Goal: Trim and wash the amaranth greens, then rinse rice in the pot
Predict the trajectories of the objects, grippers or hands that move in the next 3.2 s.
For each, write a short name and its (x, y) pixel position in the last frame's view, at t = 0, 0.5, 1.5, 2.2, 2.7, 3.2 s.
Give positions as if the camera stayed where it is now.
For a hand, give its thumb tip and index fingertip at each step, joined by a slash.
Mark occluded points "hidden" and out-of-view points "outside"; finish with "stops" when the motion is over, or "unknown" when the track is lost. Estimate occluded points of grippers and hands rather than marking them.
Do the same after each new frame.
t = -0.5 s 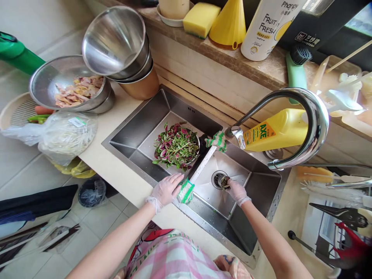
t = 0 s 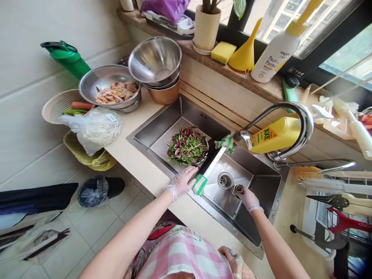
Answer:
metal sink drain strainer: (238, 190) (184, 166) (74, 150) (83, 148) (88, 146) (81, 150)
left hand: (194, 180)/(198, 169) (135, 187)/(137, 159) (66, 146)/(72, 139) (113, 150)/(114, 147) (81, 150)/(90, 149) (77, 157)/(87, 143)
right hand: (238, 193)/(239, 191) (186, 173)/(191, 173) (88, 168)/(92, 160) (98, 168)/(98, 162) (83, 146)/(82, 151) (87, 151)/(87, 153)

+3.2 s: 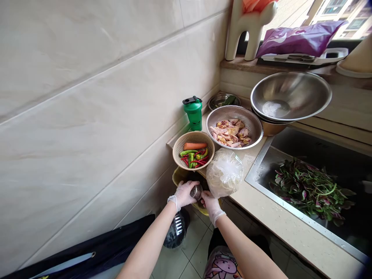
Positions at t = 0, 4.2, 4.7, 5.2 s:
metal sink drain strainer: (196, 191) outside outside outside
right hand: (202, 193)/(199, 193) outside outside outside

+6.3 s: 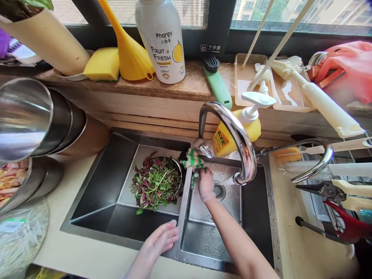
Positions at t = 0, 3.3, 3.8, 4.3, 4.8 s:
green and white striped dishcloth: (196, 174) (196, 201) (207, 194) (219, 187) (230, 180)
left hand: (167, 230)/(175, 225) (182, 233)/(187, 227) (185, 238)/(191, 231) (189, 245)/(194, 235) (191, 250)/(195, 239)
right hand: (204, 178)/(200, 172) (200, 207)/(196, 206) unknown

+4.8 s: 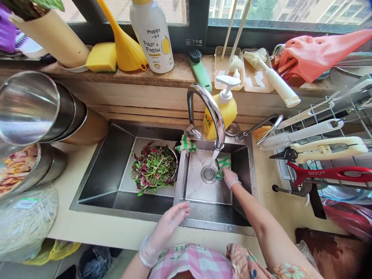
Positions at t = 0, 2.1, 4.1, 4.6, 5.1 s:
green and white striped dishcloth: (223, 166) (181, 208) (181, 199) stops
bunch of amaranth greens: (154, 167) (154, 167) (142, 173) (195, 192) (221, 182)
perforated steel colander: (162, 166) (162, 166) (148, 165) (195, 179) (215, 182)
left hand: (186, 210)/(190, 206) (174, 204)/(178, 196) (129, 170)/(126, 172) (165, 183)/(167, 186) (205, 174)/(201, 176)
right hand: (227, 173)/(224, 172) (212, 177)/(211, 176) (215, 209)/(214, 205) (211, 224)/(219, 189) (223, 190)/(227, 184)

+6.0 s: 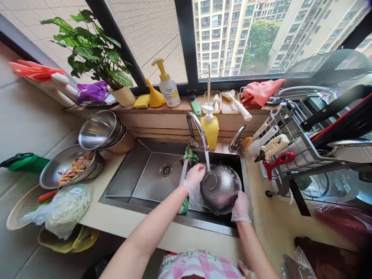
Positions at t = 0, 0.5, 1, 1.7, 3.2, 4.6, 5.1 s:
bunch of amaranth greens: (203, 186) (193, 186) (193, 186) (193, 186) (193, 186) (211, 182) (212, 177)
perforated steel colander: (221, 189) hidden hidden (170, 186) (142, 179) (161, 181) (161, 181)
left hand: (204, 172)/(207, 171) (202, 164)/(205, 163) (201, 208)/(203, 195) (153, 204)/(159, 200) (112, 207)/(99, 195) (187, 181)/(189, 179) (207, 182)/(207, 184)

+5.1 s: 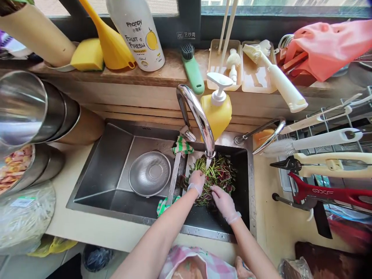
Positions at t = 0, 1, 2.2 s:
bunch of amaranth greens: (212, 178) (203, 180) (204, 180)
left hand: (204, 176)/(203, 177) (206, 188)/(208, 193) (202, 182)/(202, 184)
right hand: (213, 192)/(209, 187) (212, 185)/(211, 189) (212, 184)/(211, 187)

